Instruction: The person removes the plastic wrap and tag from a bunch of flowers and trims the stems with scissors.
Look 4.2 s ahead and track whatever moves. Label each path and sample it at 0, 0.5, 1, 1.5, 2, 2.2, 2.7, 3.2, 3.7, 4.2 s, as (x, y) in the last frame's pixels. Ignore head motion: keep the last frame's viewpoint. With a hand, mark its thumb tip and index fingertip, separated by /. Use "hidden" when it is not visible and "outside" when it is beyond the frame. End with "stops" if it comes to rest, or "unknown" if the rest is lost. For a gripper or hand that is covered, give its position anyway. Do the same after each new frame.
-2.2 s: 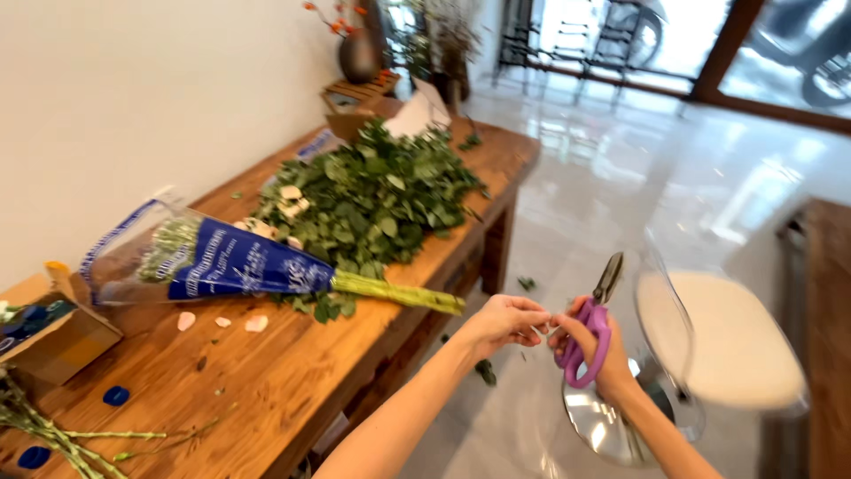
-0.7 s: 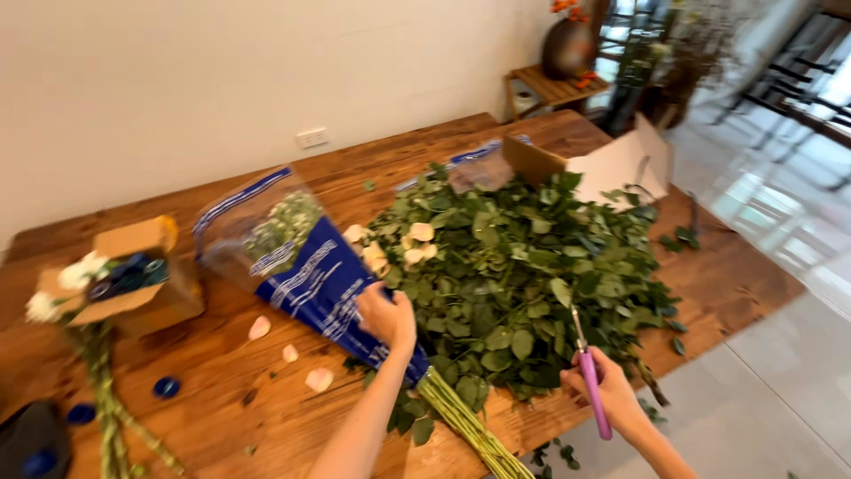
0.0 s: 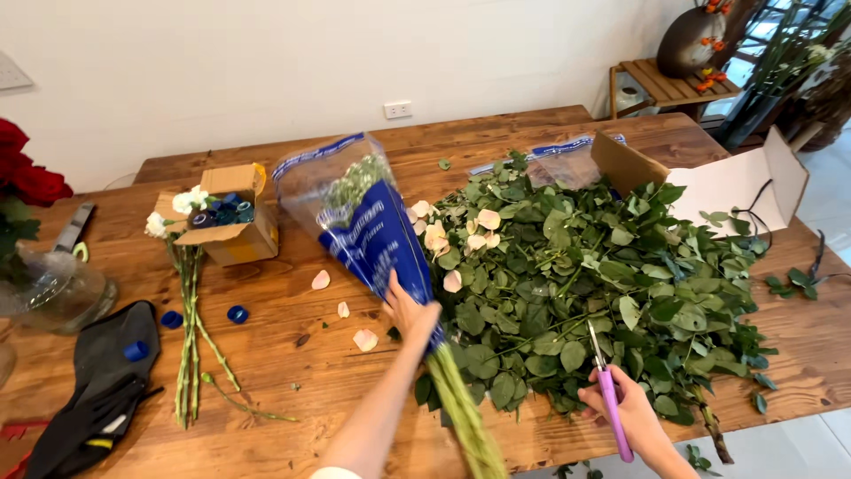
purple-handled scissors: (606, 386) (584, 365) (631, 363) (715, 378) (741, 402) (744, 413) (714, 399) (676, 397) (658, 406) (605, 373)
bunch of small white flowers with long green stems: (415, 309) (314, 313) (414, 289) (473, 252) (515, 236) (519, 236) (455, 221) (338, 278) (486, 281) (353, 276)
blue and clear plastic flower wrap: (366, 239) (317, 241) (408, 215) (463, 188) (503, 170) (509, 169) (463, 156) (321, 211) (472, 201) (370, 191)
pile of green leaves: (585, 286) (585, 286) (591, 293) (620, 296) (647, 293) (652, 293) (648, 285) stops
left hand: (431, 311)/(389, 270) (321, 338)/(300, 300) (420, 305)/(400, 270) (470, 285)/(455, 248) (517, 264)/(498, 228) (522, 260)/(504, 226) (444, 237)/(433, 204) (341, 295)/(327, 267) (489, 288)/(469, 258) (353, 286)/(340, 253)
right hand: (579, 389)/(590, 385) (558, 372)/(567, 365) (603, 366)/(613, 361) (679, 372)/(691, 373) (708, 393)/(718, 395) (711, 400)/(723, 405) (679, 390)/(693, 392) (646, 399)/(654, 395) (627, 404)/(637, 401) (576, 373)/(587, 371)

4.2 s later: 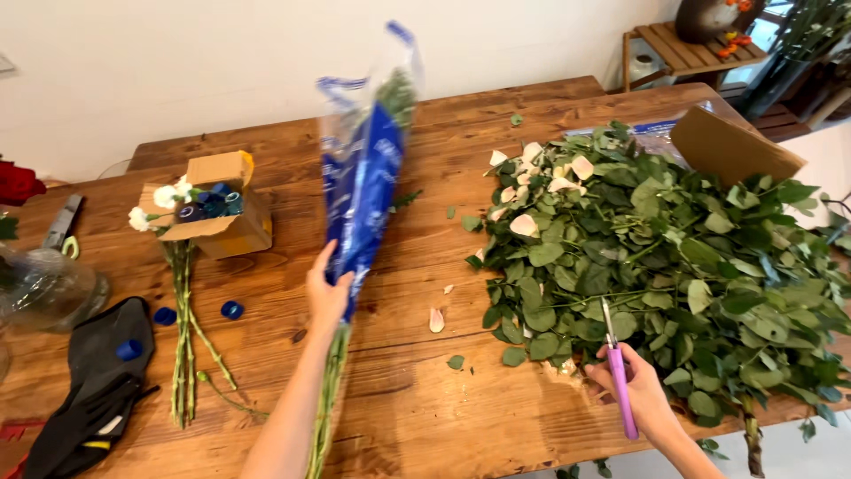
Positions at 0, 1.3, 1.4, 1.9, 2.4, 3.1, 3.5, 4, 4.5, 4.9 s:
purple-handled scissors: (617, 365) outside outside outside outside outside outside outside outside outside
bunch of small white flowers with long green stems: (348, 266) (512, 268) (519, 283) stops
blue and clear plastic flower wrap: (366, 173) (495, 174) (502, 192) stops
left hand: (350, 274)/(335, 240) (524, 263)/(506, 237) (515, 257)/(504, 239) (493, 304)/(497, 297) outside outside outside outside outside (395, 386)/(401, 381)
right hand: (586, 365)/(597, 362) outside outside outside outside outside outside outside outside outside

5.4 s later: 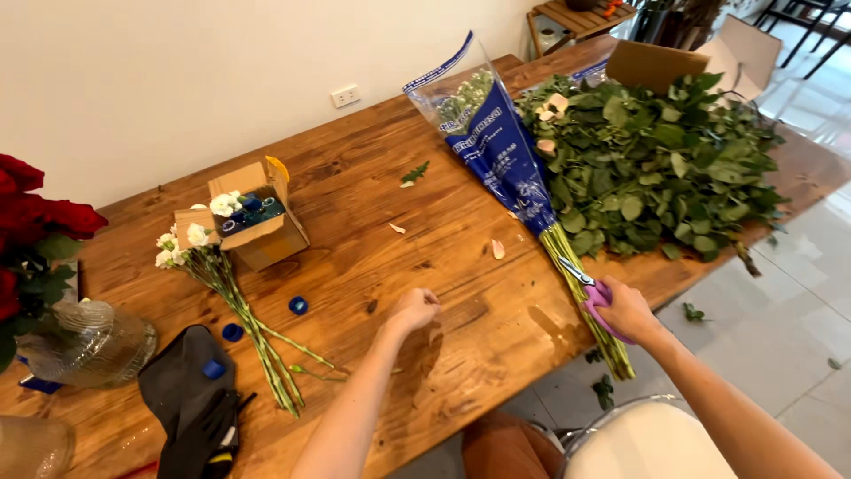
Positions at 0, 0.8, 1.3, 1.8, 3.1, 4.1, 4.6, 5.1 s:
purple-handled scissors: (596, 295) (557, 248) (545, 249) (570, 257) (702, 286) (690, 276) (699, 276) (685, 264)
left hand: (440, 307)/(441, 304) (439, 299)/(431, 293) (441, 292)/(426, 290) (476, 287)/(466, 285) (568, 274)/(571, 271) (561, 269)/(563, 261) stops
right hand: (590, 309)/(593, 284) (557, 260)/(557, 243) (546, 259)/(551, 242) (569, 264)/(567, 254) (673, 268)/(696, 307) (652, 257)/(679, 297) (666, 262)/(686, 295) (653, 255)/(669, 283)

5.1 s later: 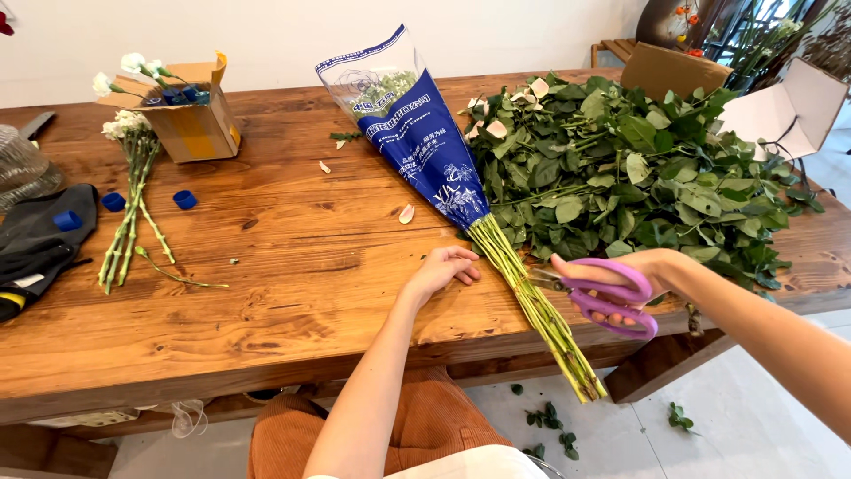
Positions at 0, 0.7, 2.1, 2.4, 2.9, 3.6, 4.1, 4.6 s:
purple-handled scissors: (596, 291) (576, 268) (514, 257) (512, 248) (510, 236) (501, 231) (499, 226) (502, 219)
bunch of small white flowers with long green stems: (465, 209) (465, 209) (446, 228) (458, 232) (465, 232) stops
blue and clear plastic flower wrap: (412, 133) (412, 133) (341, 159) (349, 152) (369, 150) (369, 148) stops
left hand: (470, 263)/(479, 257) (469, 261)/(477, 256) (436, 229)/(439, 239) (452, 226)/(453, 233) (471, 235)/(462, 232) (498, 255)/(482, 261) (487, 246)/(483, 250) (481, 249)/(479, 253)
right hand: (556, 266)/(572, 312) (544, 260)/(557, 285) (502, 275)/(503, 249) (491, 265)/(499, 245) (492, 251)/(500, 233) (494, 243)/(488, 216) (487, 244)/(486, 224) (490, 238)/(492, 218)

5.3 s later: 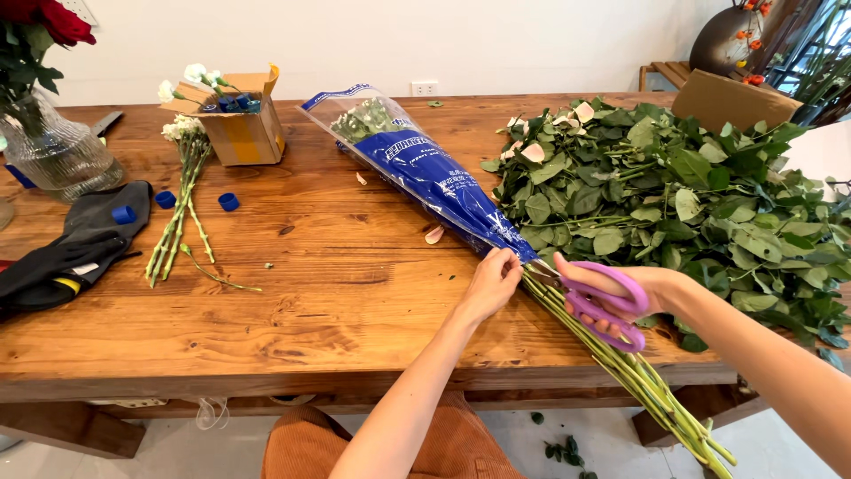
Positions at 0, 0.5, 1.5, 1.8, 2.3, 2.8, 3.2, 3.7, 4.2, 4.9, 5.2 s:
purple-handled scissors: (590, 297) (579, 289) (509, 256) (555, 229) (519, 255) (541, 242) (507, 230) (548, 197) (521, 191) (462, 185) (485, 168)
bunch of small white flowers with long green stems: (505, 250) (506, 251) (480, 243) (482, 244) (487, 250) (494, 244) (487, 246) (475, 242) (452, 233) stops
blue and clear plastic flower wrap: (419, 173) (417, 177) (408, 174) (416, 178) (410, 184) (428, 177) (418, 181) (443, 192) (441, 188) (442, 187) (449, 191)
left hand: (520, 270)/(518, 272) (520, 275)/(517, 277) (514, 286)/(507, 283) (511, 293)/(501, 296) (499, 266)/(492, 279) (517, 274)/(506, 283) (497, 252)/(494, 267) (453, 245)/(443, 248) (435, 202)/(432, 208) (380, 200)/(379, 172) (374, 199)/(378, 177)
right hand: (556, 267)/(566, 313) (539, 267)/(552, 305) (510, 269)/(506, 239) (538, 242)/(549, 229) (511, 267)/(513, 243) (541, 251)/(539, 232) (514, 249)/(502, 220) (538, 200)/(542, 194) (516, 200)/(522, 194) (455, 192)/(466, 181) (479, 182)/(483, 163)

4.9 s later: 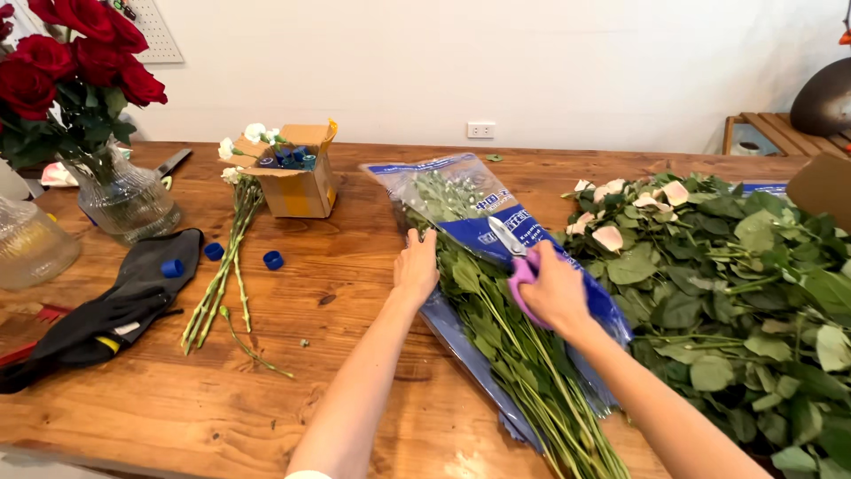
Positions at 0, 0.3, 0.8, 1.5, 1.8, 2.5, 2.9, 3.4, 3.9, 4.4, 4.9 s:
purple-handled scissors: (523, 266) (549, 248) (600, 257) (635, 253) (605, 274) (655, 377) (664, 373) (710, 442) (707, 400) (674, 354) (641, 402)
bunch of small white flowers with long green stems: (509, 319) (509, 319) (509, 319) (509, 319) (509, 319) (540, 370) (524, 343) (508, 281) (520, 325) (584, 315) (557, 315)
blue and clear plastic flower wrap: (499, 266) (507, 270) (499, 289) (487, 290) (484, 291) (502, 287) (492, 283) (508, 327) (507, 321) (490, 328) (489, 327)
left hand: (429, 273)/(431, 242) (422, 268)/(428, 242) (363, 285)/(355, 264) (337, 263)/(321, 240) (452, 305)/(434, 291) (575, 382)/(498, 341) (537, 349)/(478, 294) (517, 250)/(465, 204) (536, 327)/(462, 309) (655, 323)/(592, 289) (558, 336)/(524, 329)
right hand: (514, 274)/(528, 261) (542, 263)/(548, 241) (591, 256)/(612, 253) (628, 259)/(637, 259) (575, 282)/(606, 285) (616, 373)/(624, 362) (631, 358)/(631, 355) (671, 443)/(671, 424) (669, 380)/(680, 387) (647, 364)/(659, 346) (629, 418)/(628, 390)

